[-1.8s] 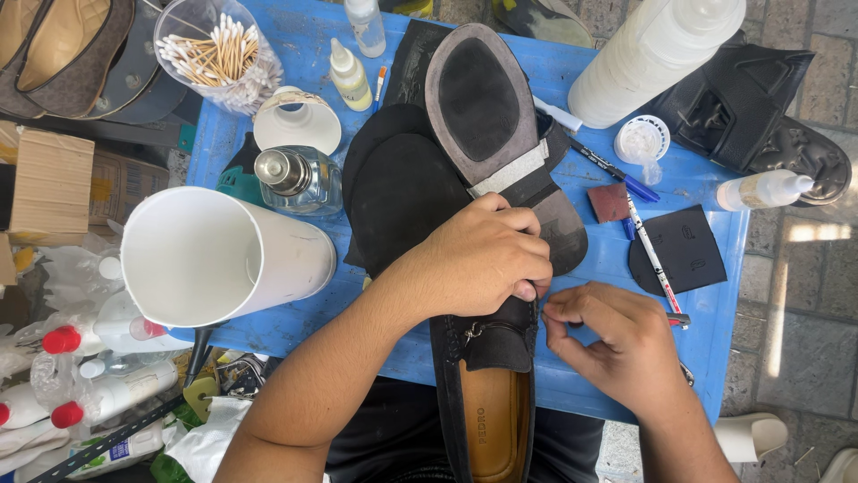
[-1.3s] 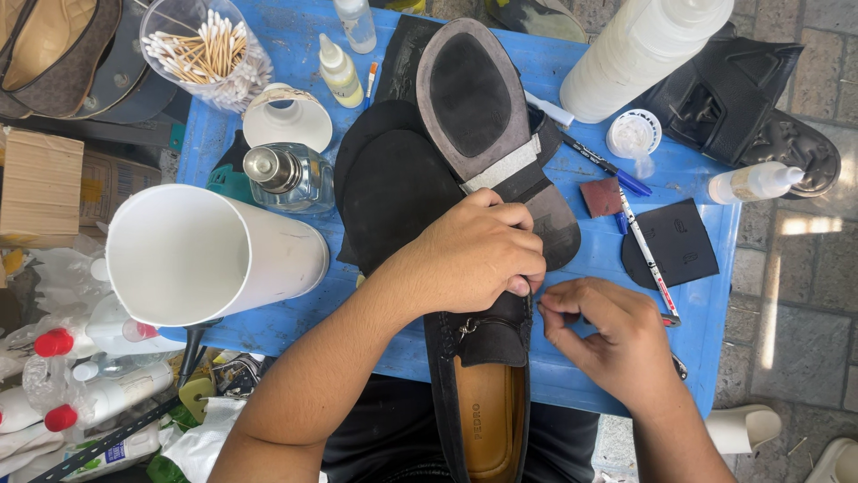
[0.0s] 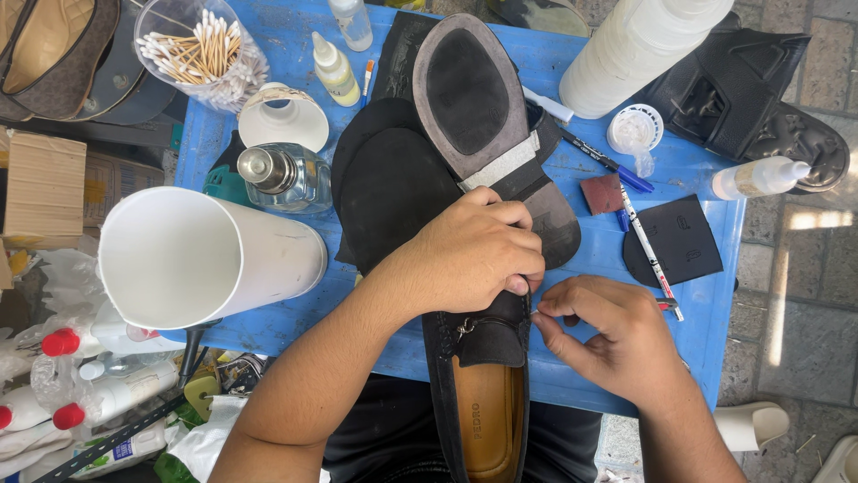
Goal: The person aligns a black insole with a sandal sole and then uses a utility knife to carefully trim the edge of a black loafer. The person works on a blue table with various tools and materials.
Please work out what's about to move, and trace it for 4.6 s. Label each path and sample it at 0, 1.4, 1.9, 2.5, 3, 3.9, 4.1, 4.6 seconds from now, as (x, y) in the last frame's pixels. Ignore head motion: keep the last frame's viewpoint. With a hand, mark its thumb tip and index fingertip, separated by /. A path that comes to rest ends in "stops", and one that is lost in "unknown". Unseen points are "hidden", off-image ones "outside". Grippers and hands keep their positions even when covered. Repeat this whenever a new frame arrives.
red and silver utility knife: (617, 309) (615, 311) (599, 313) (610, 299) (607, 296) (604, 320) (609, 303) (669, 318)
left hand: (532, 292)/(524, 288) (531, 296)/(524, 290) (529, 299)/(525, 292) (529, 297)/(526, 288) (527, 295)/(524, 286) (523, 314)/(527, 280) (549, 400)/(507, 314) (460, 353)/(507, 344)
right hand: (538, 321)/(550, 312) (547, 323)/(551, 312) (551, 323)/(560, 298) (536, 330)/(539, 313) (532, 331)/(533, 312) (556, 303)/(570, 305) (561, 291)/(575, 283) (594, 317)/(603, 291)

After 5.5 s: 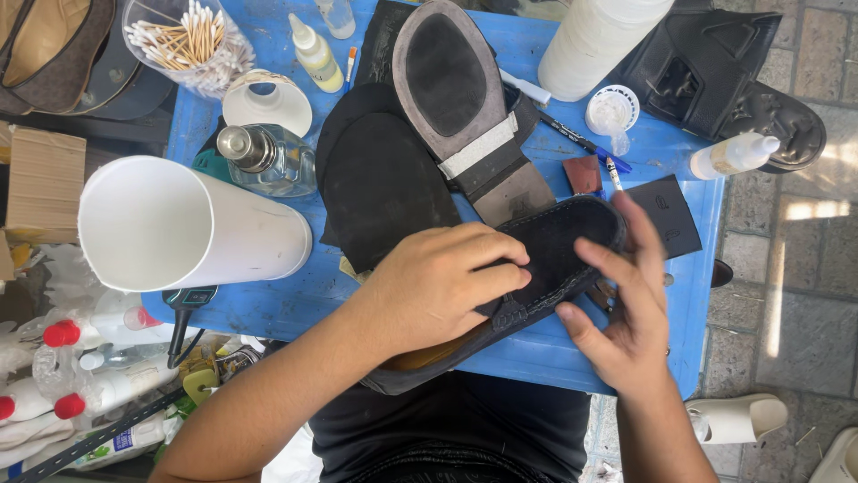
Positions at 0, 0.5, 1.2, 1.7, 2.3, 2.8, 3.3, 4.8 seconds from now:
black suede loafer: (499, 293) (513, 295) (503, 302) (498, 217) (489, 212) (486, 205) (486, 205) hidden
left hand: (496, 300)/(523, 284) (519, 325)/(528, 314) (516, 359)/(555, 318) (467, 272)/(523, 247) (504, 287)/(517, 270) (510, 294)/(518, 271) (515, 294)/(518, 271) unknown
right hand: (558, 306)/(587, 246) (571, 327)/(573, 307) (593, 304)/(599, 267) (564, 287)/(579, 260) (535, 294)/(535, 278) (519, 285)/(527, 273) (526, 284)/(535, 277) unknown

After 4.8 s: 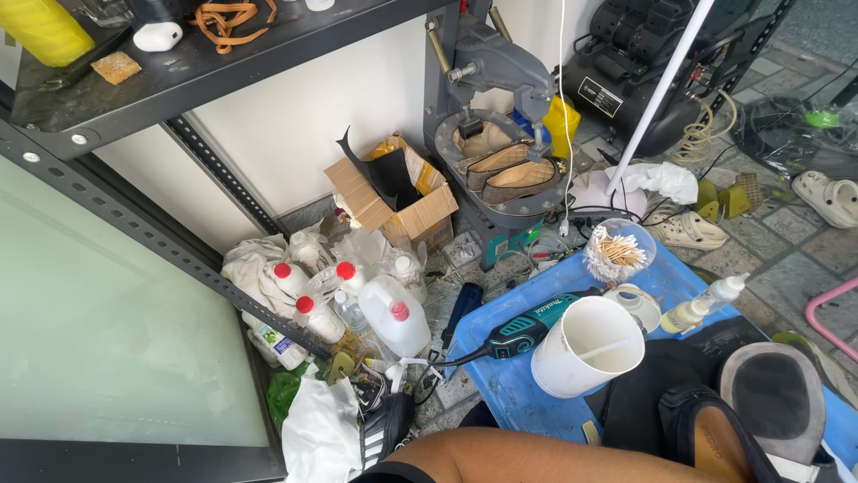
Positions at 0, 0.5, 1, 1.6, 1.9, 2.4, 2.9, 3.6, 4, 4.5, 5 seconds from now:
black suede loafer: hidden hidden (726, 466) (745, 481) (756, 482) outside outside outside outside outside outside

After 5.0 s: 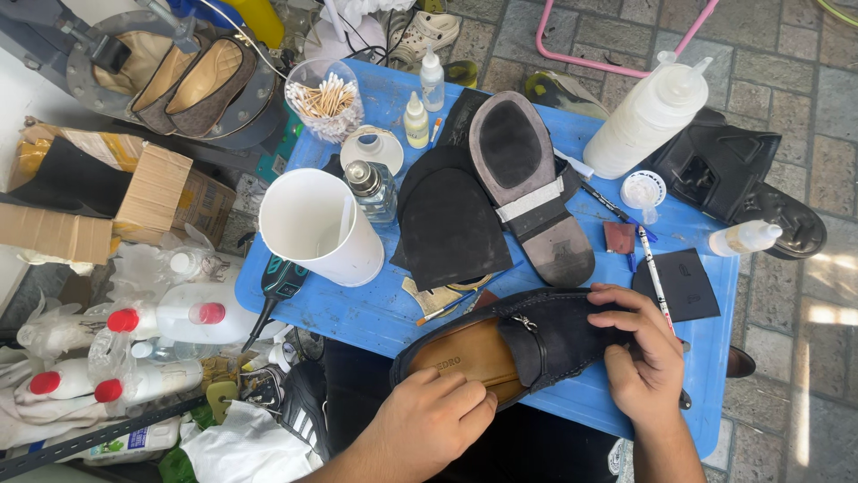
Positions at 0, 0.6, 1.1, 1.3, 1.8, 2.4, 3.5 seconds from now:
black suede loafer: (509, 346) (532, 349) (528, 355) (523, 326) (541, 232) (541, 213) (541, 213)
black thread snips: (682, 397) (682, 397) (682, 397) (682, 397) (652, 382) (673, 399) (636, 315)
left hand: (479, 418)/(485, 403) (474, 349)/(499, 316) (485, 327)/(518, 289) (482, 314)/(485, 249) (509, 238)/(475, 176) (496, 303)/(478, 241) (271, 238)/(279, 233)
right hand: (616, 348)/(595, 319) (652, 361)/(649, 342) (701, 409)/(715, 398) (680, 409)/(705, 395) (639, 415)/(656, 398) (680, 437)/(690, 420) (731, 335)/(725, 318)

